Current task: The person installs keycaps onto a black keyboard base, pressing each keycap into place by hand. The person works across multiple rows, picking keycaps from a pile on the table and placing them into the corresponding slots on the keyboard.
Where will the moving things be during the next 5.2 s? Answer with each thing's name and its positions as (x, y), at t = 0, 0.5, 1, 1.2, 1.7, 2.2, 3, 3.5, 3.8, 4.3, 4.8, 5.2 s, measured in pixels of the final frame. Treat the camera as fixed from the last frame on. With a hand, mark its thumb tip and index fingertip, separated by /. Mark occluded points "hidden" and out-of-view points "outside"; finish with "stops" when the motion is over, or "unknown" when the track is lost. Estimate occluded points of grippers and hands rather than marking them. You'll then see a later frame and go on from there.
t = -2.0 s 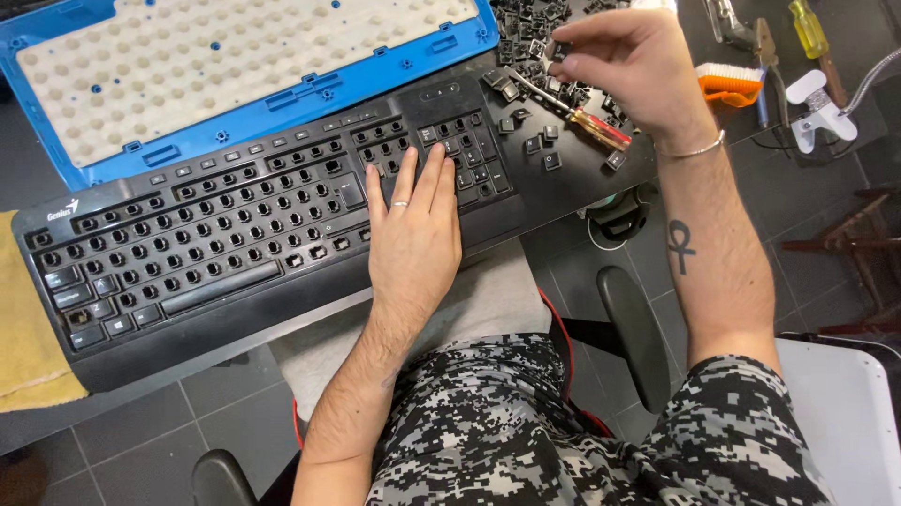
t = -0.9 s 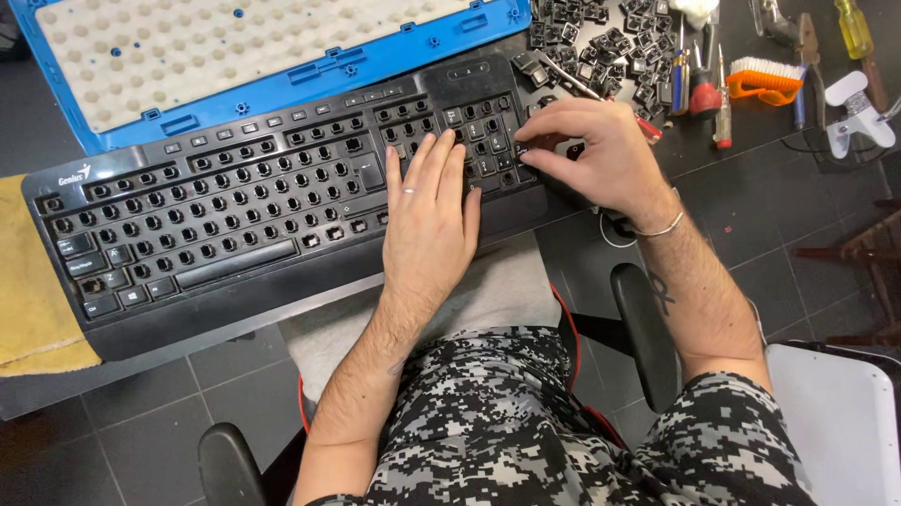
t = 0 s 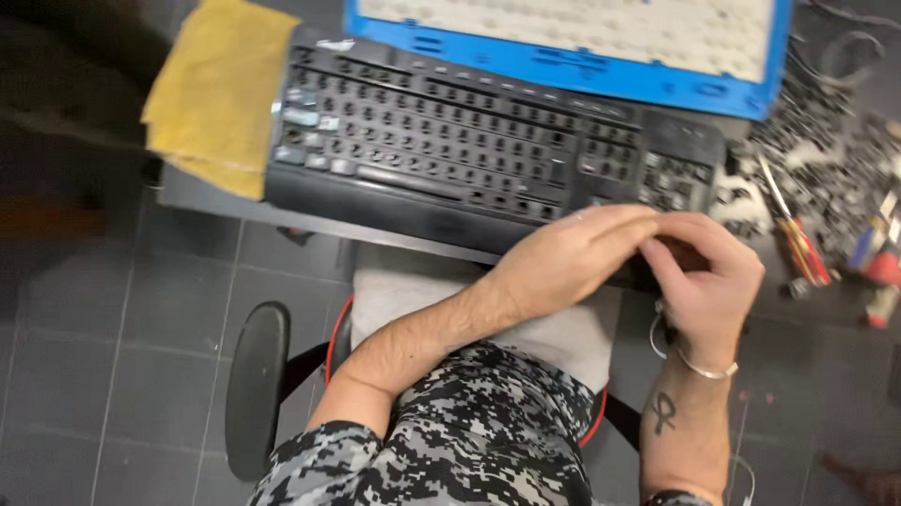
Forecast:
small black keycap: (626, 230) (590, 236) (304, 74) (305, 78) (322, 76) (352, 87) (356, 87) (348, 85) (346, 88) (352, 90) (355, 89) (351, 81)
left hand: (624, 247)/(655, 221) (556, 251)/(573, 234) (315, 82)/(309, 64) (302, 83)/(303, 67) (316, 82)/(316, 65) (344, 94)/(349, 77) (345, 90)/(350, 84) (344, 87)/(346, 76) (344, 90)/(345, 77) (343, 89)/(344, 85) (344, 87)/(346, 86) (339, 84)/(342, 77)
right hand: (639, 234)/(643, 229) (592, 235)/(592, 231) (597, 237)/(595, 241) (588, 236)/(590, 238) (582, 235)/(584, 239) (580, 235)/(580, 239) stops

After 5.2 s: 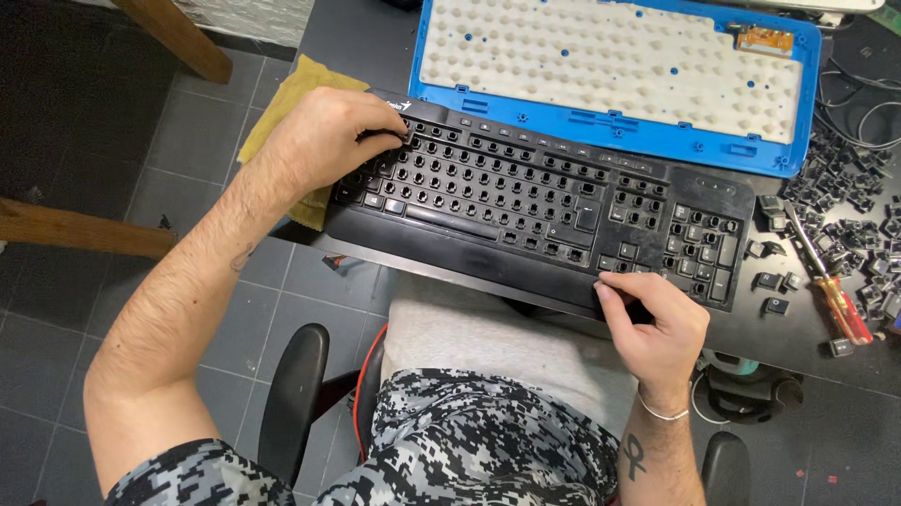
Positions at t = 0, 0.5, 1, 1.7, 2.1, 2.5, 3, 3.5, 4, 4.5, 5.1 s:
small black keycap: (405, 136) (398, 129) (382, 120) (724, 251) (749, 254) (773, 258) stops
small black keycap: hidden hidden hidden hidden hidden hidden hidden hidden (804, 177) (797, 97) (390, 83)
left hand: (396, 139)/(399, 133) (391, 135)/(394, 126) (380, 130)/(380, 119) (718, 261)/(731, 244) (777, 258)/(808, 233) (764, 145)/(790, 145) (763, 175)/(763, 187) (764, 163)/(779, 187) (784, 174)/(792, 184) (781, 120)/(794, 126) (389, 82)/(399, 70)
right hand: (605, 281)/(604, 280) (605, 281)/(604, 281) (606, 277)/(604, 279) (684, 331)/(688, 330) (718, 334)/(726, 331) (715, 332)/(724, 333) (715, 333)/(722, 333) (711, 332)/(723, 332) (709, 332)/(719, 332) (720, 334)/(720, 333) (724, 330)/(725, 326)

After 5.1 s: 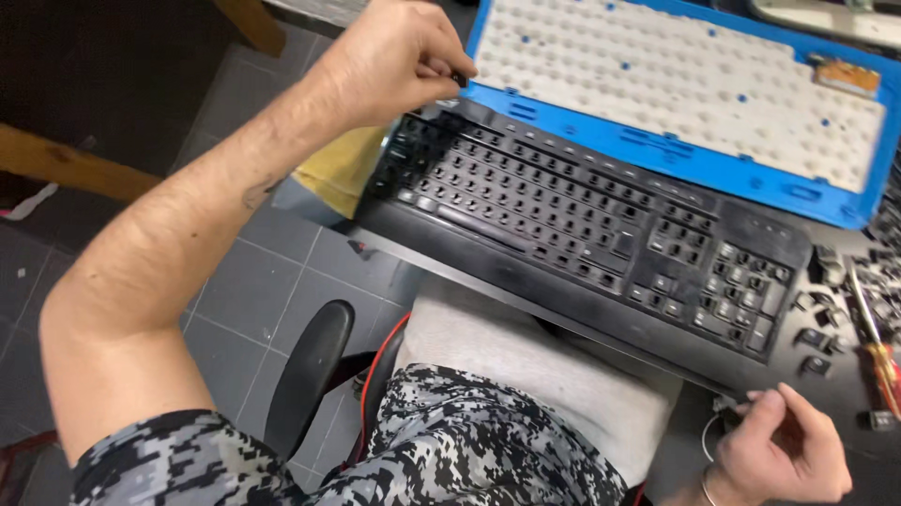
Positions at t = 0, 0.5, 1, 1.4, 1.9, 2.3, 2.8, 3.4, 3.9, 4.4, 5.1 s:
small black keycap: (459, 79) (442, 110) (462, 113) (465, 119) (464, 118) (464, 114) (465, 112) (466, 111) (467, 116) (472, 116) (464, 116)
left hand: (458, 78)/(471, 67) (439, 98)/(451, 101) (460, 105)/(465, 105) (461, 108)/(468, 116) (458, 107)/(461, 116) (453, 102)/(458, 111) (462, 105)/(464, 106) (462, 104)/(461, 106) (458, 103)/(473, 114) (457, 116)/(477, 106) (453, 113)/(468, 108)
right hand: (777, 385)/(778, 381) (725, 320)/(727, 322) (718, 313)/(720, 313) (719, 313)/(721, 312) (718, 314)/(720, 314) (717, 312)/(718, 312) (717, 312)/(719, 310) stops

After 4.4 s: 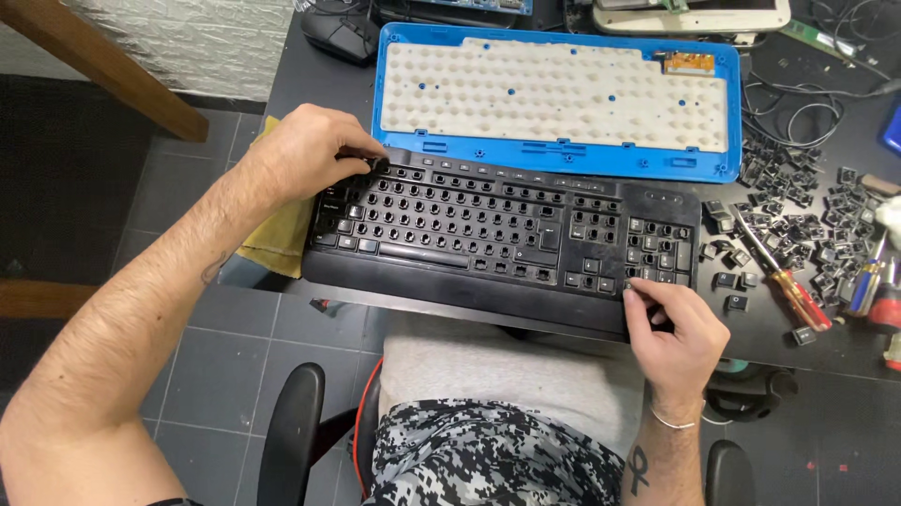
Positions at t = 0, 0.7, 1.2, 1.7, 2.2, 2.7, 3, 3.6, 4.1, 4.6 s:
left hand: (366, 167)/(381, 155) (362, 166)/(374, 159) (360, 162)/(374, 154) (363, 165)/(371, 163) (361, 165)/(373, 134) (361, 165)/(369, 140) (363, 166)/(371, 149) (366, 171)/(368, 165) (369, 172)/(373, 162) (362, 165)/(375, 121)

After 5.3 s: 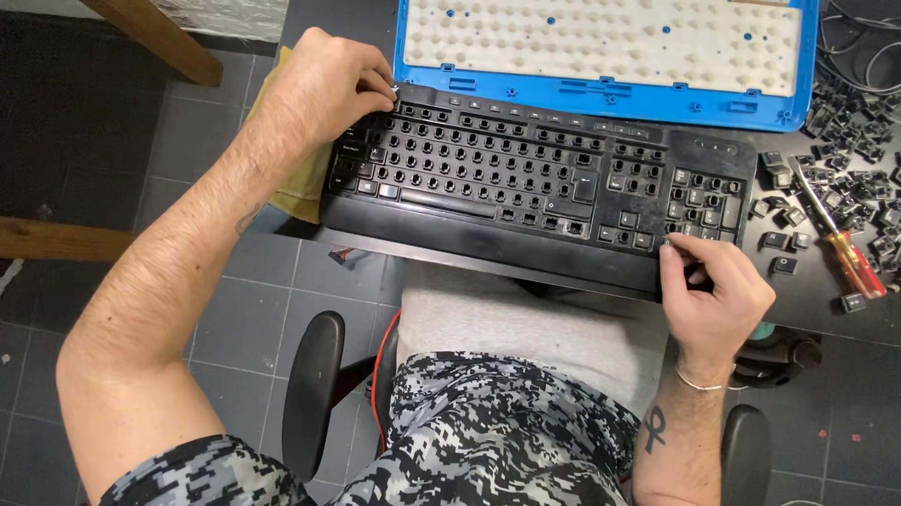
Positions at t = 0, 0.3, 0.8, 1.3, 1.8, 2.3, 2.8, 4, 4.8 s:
wide black keycap: hidden hidden hidden hidden hidden hidden hidden (864, 151) (638, 226)
left hand: (392, 99)/(384, 90) (393, 97)/(386, 91) (391, 105)/(383, 93) (396, 104)/(378, 99) (381, 106)/(373, 93) (366, 172)/(343, 113) (335, 175)/(319, 132) (338, 169)/(318, 133) (342, 164)/(326, 127)
right hand: (674, 239)/(671, 240) (675, 239)/(673, 239) (391, 191)/(396, 102) (383, 175)/(391, 113) (387, 173)/(393, 115) (531, 298)/(556, 242) (888, 141)/(883, 125) (840, 157)/(845, 126) (641, 235)/(643, 222)

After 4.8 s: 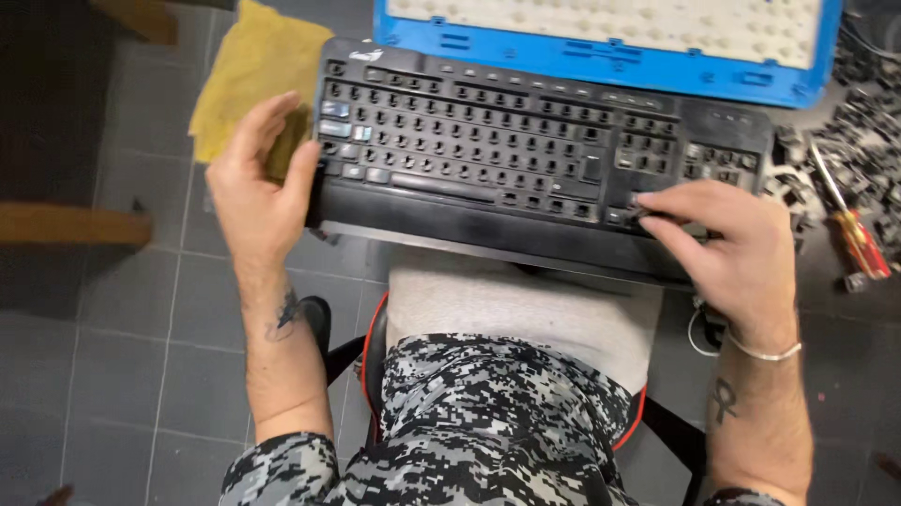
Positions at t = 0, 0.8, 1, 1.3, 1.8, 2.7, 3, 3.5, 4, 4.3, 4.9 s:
wide black keycap: (636, 209) (426, 216) (348, 162) (319, 150) (324, 153) (333, 152) (337, 155) (333, 151) (329, 150) (324, 150) (304, 145)
left hand: (311, 142)/(290, 99) (299, 152)/(283, 123) (294, 155)/(291, 130) (304, 161)/(300, 134) (303, 161)/(302, 136) (322, 163)/(317, 133) (327, 157)/(326, 137) (322, 157)/(328, 139) (318, 157)/(323, 136) (303, 154)/(314, 136) (284, 147)/(288, 123)
right hand: (639, 218)/(642, 205) (432, 218)/(432, 204) (366, 173)/(358, 156) (335, 160)/(330, 147) (339, 163)/(341, 148) (348, 161)/(346, 142) (407, 201)/(400, 166) (544, 225)/(573, 189) (545, 224)/(569, 186) (546, 224)/(566, 193) (546, 226)/(573, 191)

